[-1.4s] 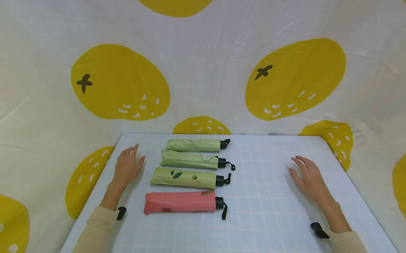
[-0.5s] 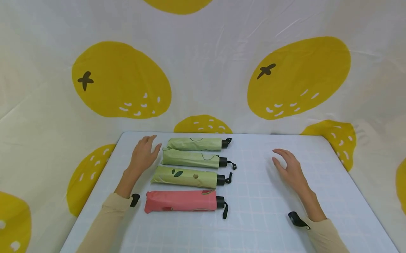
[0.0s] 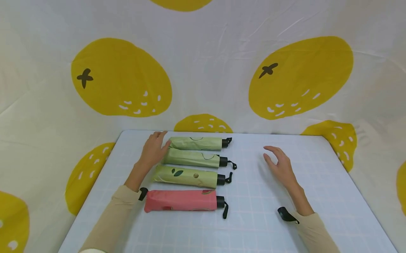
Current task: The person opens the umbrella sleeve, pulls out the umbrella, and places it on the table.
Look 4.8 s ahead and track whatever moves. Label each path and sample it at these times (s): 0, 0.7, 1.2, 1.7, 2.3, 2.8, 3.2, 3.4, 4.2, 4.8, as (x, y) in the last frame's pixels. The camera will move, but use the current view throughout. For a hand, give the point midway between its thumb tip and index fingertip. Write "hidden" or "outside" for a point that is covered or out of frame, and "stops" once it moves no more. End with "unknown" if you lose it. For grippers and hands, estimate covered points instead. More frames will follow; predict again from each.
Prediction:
light green avocado-print umbrella sleeve: (195, 143) (195, 143) (195, 143) (195, 143) (195, 143) (206, 141) stops
left hand: (167, 137) (183, 134) (192, 135) (198, 136) (204, 138) (206, 141) stops
right hand: (265, 152) (251, 146) (242, 144) (235, 144) (228, 144) (225, 145) stops

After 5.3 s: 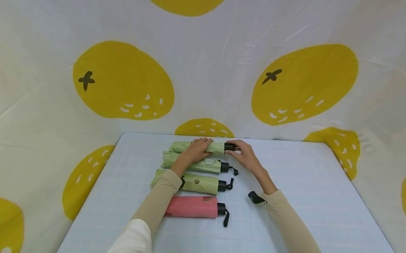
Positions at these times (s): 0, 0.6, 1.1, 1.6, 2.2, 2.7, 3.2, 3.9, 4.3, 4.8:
light green avocado-print umbrella sleeve: (212, 147) (213, 147) (215, 148) (217, 149) (191, 145) (190, 146) stops
right hand: (226, 149) (235, 149) (238, 150) (233, 151) (231, 153) (231, 154) (234, 153) (231, 153) (231, 152) (234, 153)

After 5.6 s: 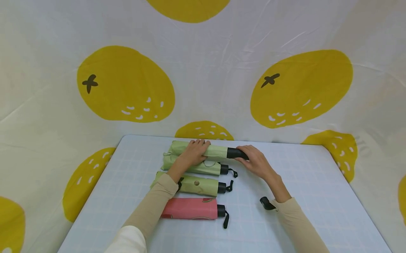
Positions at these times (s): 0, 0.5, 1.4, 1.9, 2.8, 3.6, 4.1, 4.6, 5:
light green avocado-print umbrella sleeve: (211, 151) (208, 150) (191, 149) (186, 149) (185, 147) stops
black folded umbrella with yellow tip: (237, 153) (240, 153) (242, 155) (239, 154) (237, 153) (247, 153) (259, 153) (267, 153) (269, 155)
left hand: (208, 152) (207, 152) (220, 154) (212, 154) (211, 152) (207, 148) (209, 146) (209, 149) (207, 150)
right hand: (236, 155) (238, 156) (237, 156) (239, 157) (233, 154) (249, 155) (260, 155) (268, 155) (270, 156)

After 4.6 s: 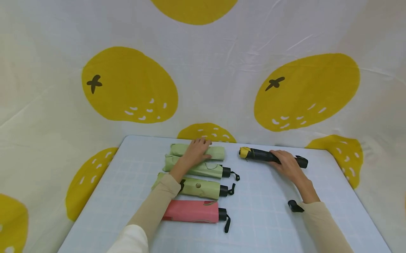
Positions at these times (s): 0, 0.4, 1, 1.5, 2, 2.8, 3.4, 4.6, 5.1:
light green avocado-print umbrella sleeve: (187, 150) (187, 150) (202, 157) stops
light green avocado-print umbrella sleeve: (195, 169) (195, 169) (195, 169) (195, 169) (195, 169) (195, 169) (186, 171) (181, 168) (184, 167)
black folded umbrella with yellow tip: (226, 172) (226, 172) (226, 172) (226, 172) (226, 172) (226, 172) (226, 172) (229, 165) (232, 165)
left hand: (211, 151) (210, 153) (208, 155) (208, 158) (211, 163) (211, 170) (211, 171) (210, 168) (209, 168)
right hand: (271, 158) (273, 160) (272, 161) (265, 163) (255, 166) (236, 168) (228, 171) (227, 166) (235, 167)

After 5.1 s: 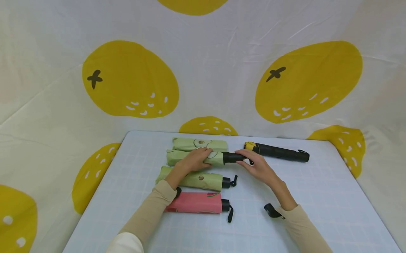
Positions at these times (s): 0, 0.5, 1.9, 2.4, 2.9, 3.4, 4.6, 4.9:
right hand: (237, 159) (241, 160) (229, 162) (234, 163) (236, 162) (231, 162) (235, 162) (229, 163)

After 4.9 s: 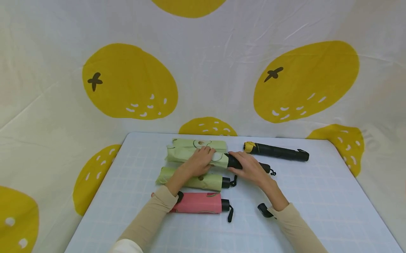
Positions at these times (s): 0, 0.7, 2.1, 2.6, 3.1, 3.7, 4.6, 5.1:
light green avocado-print umbrella sleeve: (188, 155) (188, 156) (184, 158) (183, 157) (197, 163) stops
black folded umbrella with yellow tip: (236, 162) (235, 164) (257, 163) (267, 164) (273, 165) (274, 170) (279, 171) (279, 171)
left hand: (214, 160) (214, 162) (212, 162) (212, 162) (208, 160) (207, 165) (206, 176) (205, 181)
right hand: (229, 162) (228, 164) (252, 165) (261, 165) (267, 165) (264, 167) (248, 176) (236, 179)

